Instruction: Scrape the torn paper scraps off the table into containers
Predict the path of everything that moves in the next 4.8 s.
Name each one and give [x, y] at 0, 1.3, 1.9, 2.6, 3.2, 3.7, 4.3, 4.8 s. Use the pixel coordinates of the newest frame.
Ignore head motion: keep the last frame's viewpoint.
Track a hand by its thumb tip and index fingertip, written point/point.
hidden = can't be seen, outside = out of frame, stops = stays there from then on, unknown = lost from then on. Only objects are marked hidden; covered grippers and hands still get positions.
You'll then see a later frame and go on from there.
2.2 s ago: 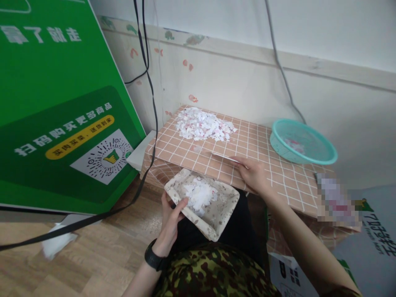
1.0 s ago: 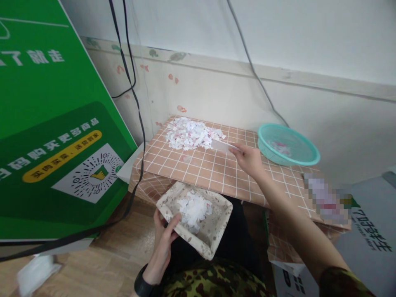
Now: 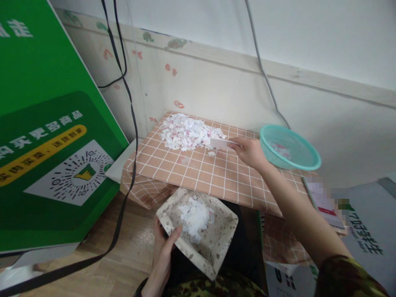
white plastic scraper: [222, 144] [220, 154] [229, 157] [226, 162] [228, 154] [225, 155] [225, 155] [224, 159]
small clump of paper scraps: [212, 153] [211, 163] [210, 166] stops
right hand: [232, 144]/[228, 141] [230, 155]/[226, 152] [240, 157]/[236, 154] [238, 161]/[234, 158] [239, 155]/[235, 152] [236, 155]/[233, 153] [235, 157]/[232, 154] [234, 160]/[231, 157]

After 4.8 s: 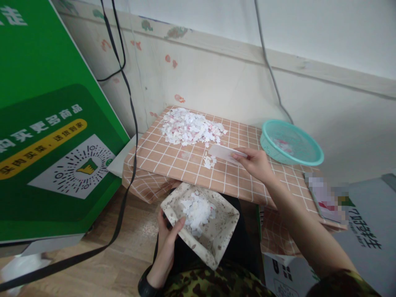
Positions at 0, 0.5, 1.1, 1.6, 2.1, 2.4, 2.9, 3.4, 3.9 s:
white plastic scraper: [225, 153] [228, 153] [230, 154] [222, 154] [223, 159] [221, 155] [222, 166] [229, 183] [227, 184]
small clump of paper scraps: [210, 161] [210, 161] [210, 161] [210, 161] [211, 170] [211, 170] [211, 171] [210, 182] hidden
right hand: [235, 154]/[232, 152] [239, 156]/[236, 153] [240, 155]/[237, 151] [233, 157]/[230, 153] [235, 164]/[231, 161] [230, 161]/[226, 155] [233, 169]/[228, 167] [242, 191]/[234, 184] [239, 193]/[230, 186]

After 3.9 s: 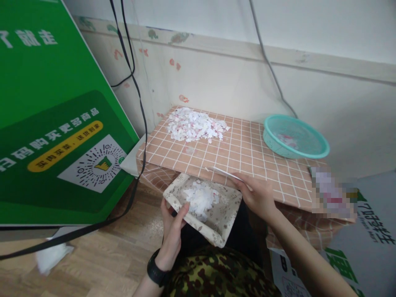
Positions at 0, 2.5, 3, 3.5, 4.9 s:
cloth-lined wicker basket: [202, 207] hidden [302, 136] stops
teal plastic colander: [296, 138] hidden [338, 151] [225, 202] hidden
white plastic scraper: [227, 175] hidden outside [335, 218] [238, 142]

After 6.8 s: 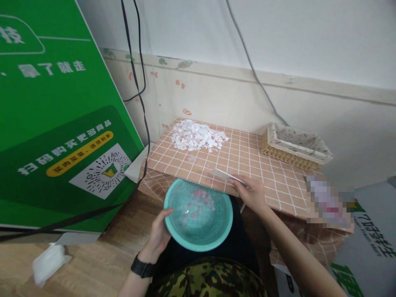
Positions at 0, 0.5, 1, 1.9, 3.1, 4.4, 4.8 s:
teal plastic colander: [198, 214] [198, 214] [195, 211] [191, 210] [191, 210] [187, 212] [189, 213]
white plastic scraper: [229, 178] [219, 185] [215, 172] [211, 168] [203, 183] [321, 153] [206, 154]
left hand: [173, 209]/[177, 208] [172, 208]/[176, 208] [170, 207]/[173, 206] [164, 203]/[169, 202] stops
right hand: [232, 181]/[228, 179] [223, 186]/[219, 183] [219, 175]/[215, 172] [217, 169]/[211, 169] [211, 186]/[204, 184] [335, 155]/[330, 152] [213, 154]/[211, 153]

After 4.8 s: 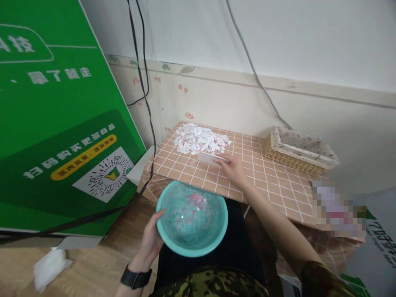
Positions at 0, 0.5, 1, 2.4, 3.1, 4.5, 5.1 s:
white plastic scraper: [210, 158] [208, 154] [208, 155] [216, 160] [215, 166] [216, 157] [217, 151]
right hand: [217, 158]/[215, 157] [211, 151]/[210, 151] [213, 154]/[212, 154] [221, 155]/[220, 156] [219, 161]/[218, 160] [220, 154]/[219, 153] [220, 149]/[219, 147]

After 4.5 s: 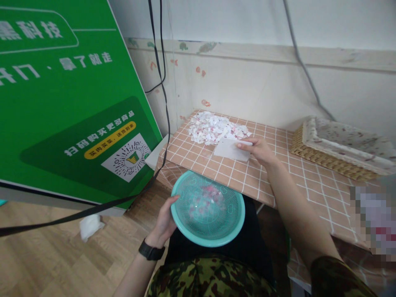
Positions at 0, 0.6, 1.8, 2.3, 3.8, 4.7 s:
white plastic scraper: [232, 149] [233, 143] [236, 148] [234, 154] [224, 152] [221, 161]
right hand: [237, 146]/[236, 145] [238, 140]/[237, 138] [241, 143]/[240, 141] [237, 148]/[237, 148] [228, 149]/[226, 149] [225, 157]/[224, 154]

